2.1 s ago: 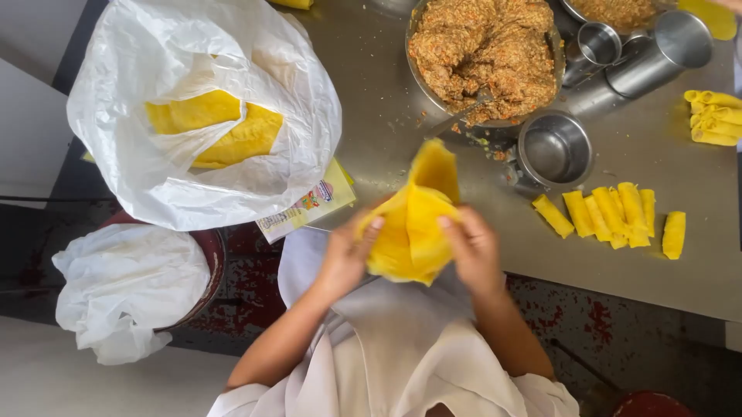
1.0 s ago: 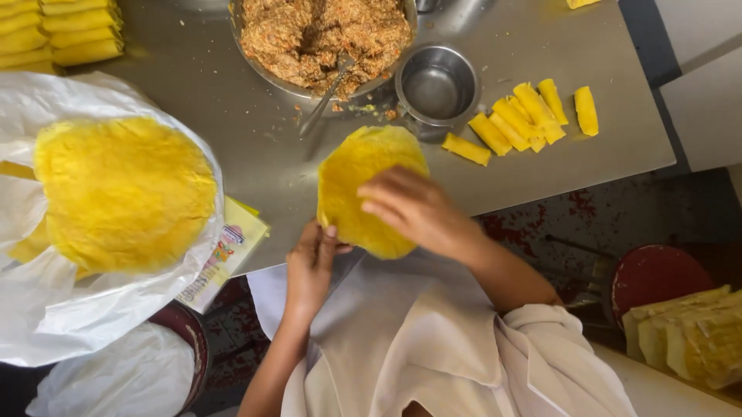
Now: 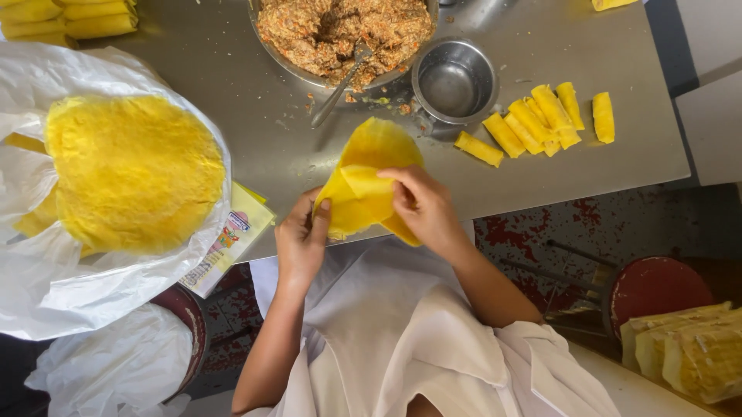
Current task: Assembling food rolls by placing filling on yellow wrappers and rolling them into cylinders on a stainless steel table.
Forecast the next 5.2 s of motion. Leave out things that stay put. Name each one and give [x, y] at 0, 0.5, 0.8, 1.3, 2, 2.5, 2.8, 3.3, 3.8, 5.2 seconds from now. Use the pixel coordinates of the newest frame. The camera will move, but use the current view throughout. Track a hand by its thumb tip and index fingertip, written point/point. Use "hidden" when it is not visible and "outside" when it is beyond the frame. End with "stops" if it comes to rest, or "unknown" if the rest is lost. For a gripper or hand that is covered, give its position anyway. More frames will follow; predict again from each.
white plastic bag of wrappers: [93, 191] [93, 191] [67, 182] [71, 173] [107, 215] stops
thin yellow wrapper: [373, 183] [331, 208] [323, 213] [323, 210] [317, 206] [324, 219] [396, 189] [362, 182] [363, 169] [376, 177]
thin yellow wrapper: hidden hidden hidden hidden hidden hidden [219, 178] [172, 174] stops
left hand: [320, 203]/[329, 192] [318, 209]/[294, 174] [45, 221]/[24, 234] [37, 171]/[2, 175] [237, 274]/[224, 233] [313, 204]/[321, 192] [156, 195]/[138, 198] [312, 214]/[326, 202] [317, 208]/[332, 208] [324, 209]/[334, 197]
right hand: [397, 190]/[379, 176] [341, 197]/[325, 188] [360, 189]/[356, 181] [358, 188]/[355, 178] [353, 197]/[349, 183] [343, 197]/[337, 184] [471, 139]/[453, 120] [366, 190]/[355, 159] [340, 212]/[332, 202] [384, 174]/[369, 168]

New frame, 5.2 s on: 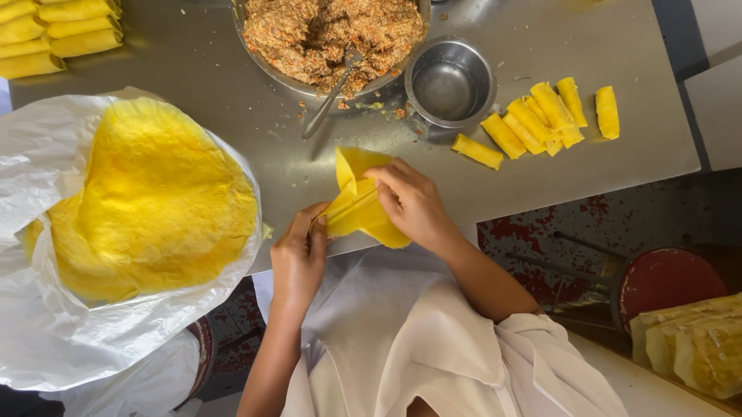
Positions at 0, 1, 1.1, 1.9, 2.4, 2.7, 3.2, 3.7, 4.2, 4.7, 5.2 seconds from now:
thin yellow wrapper: [365, 199] [400, 212] [422, 209] [416, 193] stops
thin yellow wrapper: hidden [324, 233] [302, 237] [366, 207] stops
thin yellow wrapper: [165, 197] [165, 197] [165, 197] [158, 190] [352, 249] [400, 206] [334, 193] [331, 178] [332, 186] [332, 188] [360, 221]
left hand: [320, 221]/[330, 208] [288, 215]/[295, 208] [246, 218]/[251, 208] [223, 203]/[195, 178] [309, 233]/[323, 225] [340, 237]/[339, 209] [294, 223]/[308, 197] [300, 228]/[306, 220] [318, 228]/[318, 212] [326, 222]/[309, 201] [304, 217]/[321, 196]
right hand: [380, 183]/[364, 177] [419, 176]/[410, 168] [456, 165]/[448, 156] [418, 204]/[399, 181] [372, 237]/[366, 157] [419, 165]/[409, 139] [368, 193]/[351, 151] [336, 241]/[329, 234] [352, 203]/[332, 192] [351, 213]/[324, 209] [390, 188]/[376, 172]

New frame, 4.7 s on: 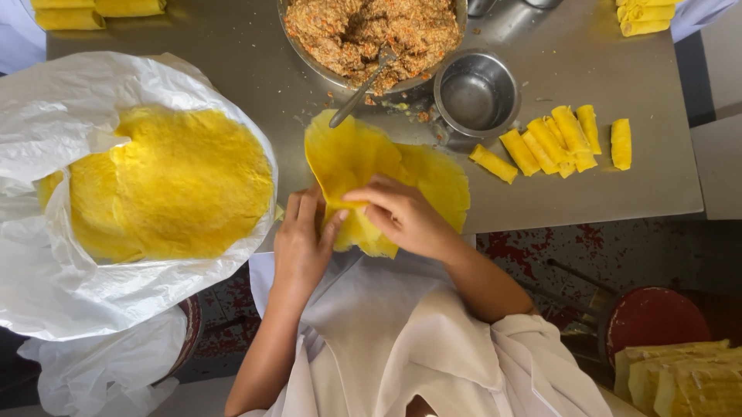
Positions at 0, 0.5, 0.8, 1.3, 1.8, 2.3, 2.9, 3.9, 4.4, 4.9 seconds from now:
thin yellow wrapper: [355, 176] [373, 211] [376, 211] [551, 240] [469, 188] stops
thin yellow wrapper: hidden hidden hidden [319, 215] [387, 208] hidden hidden hidden hidden hidden
thin yellow wrapper: [188, 185] [188, 185] [188, 185] [188, 185] [185, 184] [324, 198] [394, 189] [386, 176] stops
left hand: [339, 211]/[326, 188] [321, 201]/[340, 183] [314, 200]/[333, 194] [316, 201]/[318, 202] [260, 209]/[237, 165] [283, 221]/[293, 203] [359, 217]/[367, 213] [354, 219]/[352, 208] [367, 239]/[381, 235] [370, 238]/[374, 243]
right hand: [366, 204]/[342, 196] [406, 187]/[395, 168] [433, 171]/[421, 167] [583, 214]/[575, 188] [479, 193]/[476, 146] [401, 234]/[400, 154] [416, 194]/[429, 156] [456, 219]/[435, 217] [382, 231]/[385, 225] [390, 224]/[393, 239]

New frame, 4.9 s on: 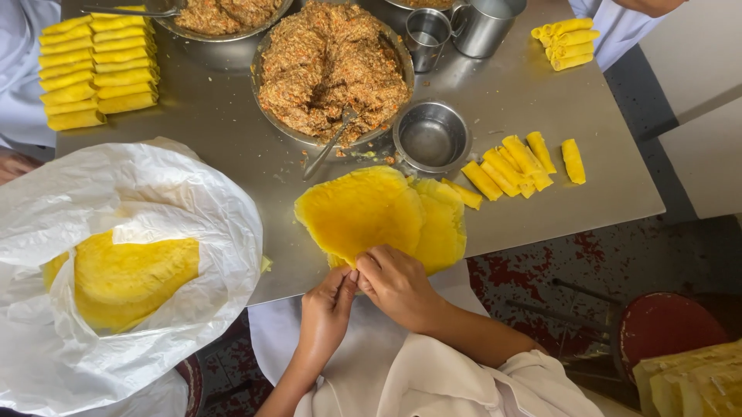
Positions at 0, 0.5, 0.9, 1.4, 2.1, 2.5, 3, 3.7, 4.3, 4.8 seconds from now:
thin yellow wrapper: [359, 214] [368, 222] [373, 241] [362, 257] [367, 232] [359, 221] [349, 225] [360, 224] [364, 237] [359, 252]
left hand: [352, 277]/[357, 282] [345, 254]/[340, 259] [332, 269]/[338, 237] [324, 245]/[328, 247] [316, 253]/[322, 236] [324, 263]/[334, 259] [338, 262]/[341, 264] [327, 259]/[334, 268] [325, 250]/[333, 234] [329, 249]/[338, 230]
right hand: [366, 261]/[371, 275] [367, 260]/[362, 261] [404, 228]/[383, 213] [360, 227]/[359, 217] [374, 224]/[361, 194] [338, 264]/[340, 251] [351, 265]/[349, 252] [353, 256]/[352, 253] [377, 239]/[372, 229] [364, 243]/[354, 237]

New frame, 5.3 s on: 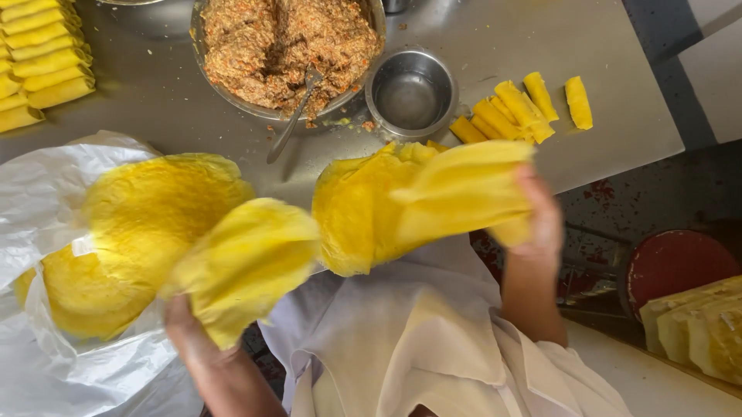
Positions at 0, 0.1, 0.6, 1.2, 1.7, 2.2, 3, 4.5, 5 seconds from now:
thin yellow wrapper: [470, 191] [527, 189] [436, 192] [436, 192] [436, 192] [436, 192] [436, 192] [436, 192] hidden
thin yellow wrapper: [246, 266] [238, 274] [350, 226] hidden hidden hidden hidden hidden hidden
thin yellow wrapper: [168, 208] [168, 208] [168, 208] [255, 215] [348, 200] [346, 197] [333, 202] [253, 273] [276, 238]
thin yellow wrapper: hidden hidden hidden hidden hidden hidden hidden [365, 228] [404, 206]
left hand: [278, 252]/[285, 233] [290, 249]/[301, 231] [297, 207]/[290, 174] [247, 254]/[245, 248] [317, 255]/[319, 247] [320, 246]/[324, 246] [356, 266]/[335, 255] [190, 310]/[197, 289] [222, 294]/[236, 264]
right hand: [513, 163]/[500, 157] [574, 164]/[554, 152] [432, 213]/[407, 176] [369, 306]/[352, 294] [343, 232]/[327, 211] [340, 245]/[333, 245] [351, 257]/[344, 257] [390, 194]/[400, 195] [429, 204]/[449, 172]

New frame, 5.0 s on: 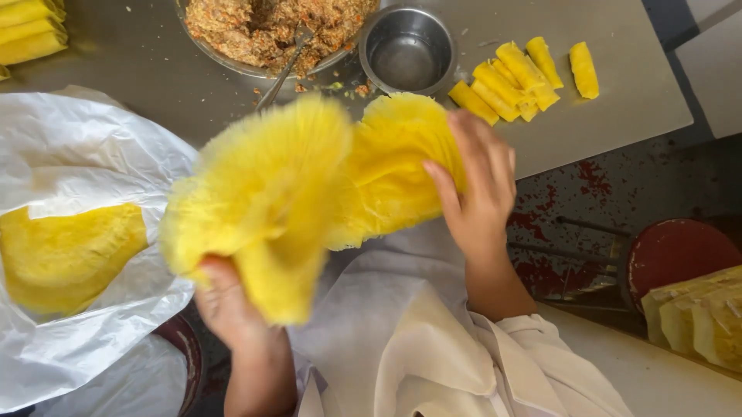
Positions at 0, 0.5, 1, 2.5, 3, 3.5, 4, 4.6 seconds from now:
thin yellow wrapper: [261, 203] [354, 172] [357, 166] [356, 188] [347, 233] [350, 227] [303, 240] [340, 183]
thin yellow wrapper: [400, 162] [433, 145] [433, 145] [433, 145] [433, 145] [433, 145] [433, 145] hidden
thin yellow wrapper: hidden hidden hidden hidden hidden hidden [408, 200] [417, 187]
left hand: [196, 254]/[215, 228] [314, 226]/[320, 211] [332, 221]/[332, 219] [319, 221]/[329, 207] [306, 234]/[312, 207] [305, 223]/[311, 193] [235, 223]/[276, 200] [340, 195]/[334, 163]
right hand: [427, 159]/[449, 118] [353, 215]/[345, 194] [354, 225]/[340, 222] [353, 213]/[350, 186] [380, 212]/[345, 202] [381, 188]/[367, 172] [441, 135]/[418, 126] [473, 173]/[440, 133]

